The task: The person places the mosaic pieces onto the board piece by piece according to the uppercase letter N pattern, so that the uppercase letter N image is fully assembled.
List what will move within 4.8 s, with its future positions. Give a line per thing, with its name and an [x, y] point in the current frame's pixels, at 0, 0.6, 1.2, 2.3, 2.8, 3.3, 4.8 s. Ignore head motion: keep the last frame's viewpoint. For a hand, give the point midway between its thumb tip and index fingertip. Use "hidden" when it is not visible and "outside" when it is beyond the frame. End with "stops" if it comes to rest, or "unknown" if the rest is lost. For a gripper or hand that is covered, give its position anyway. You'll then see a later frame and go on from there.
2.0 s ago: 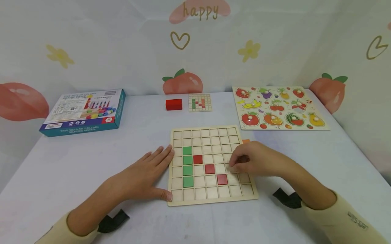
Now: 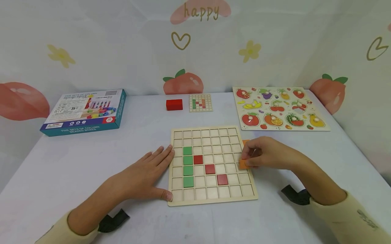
orange square mosaic tile: [243, 164] [225, 166] [221, 168] stops
orange square mosaic tile: [251, 153] [251, 153] [251, 153] [251, 153] [252, 153] [248, 152] [218, 158]
right hand: [244, 164] [226, 166] [220, 167] [249, 153] [251, 155] [248, 152] [219, 161]

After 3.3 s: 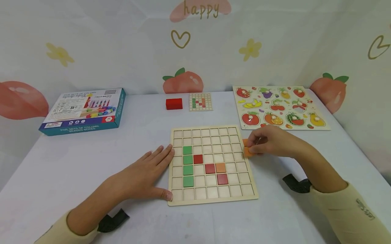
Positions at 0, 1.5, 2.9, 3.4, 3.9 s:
orange square mosaic tile: [248, 152] [218, 157] stops
right hand: [248, 151] [219, 160] [246, 143] [249, 141] [240, 140]

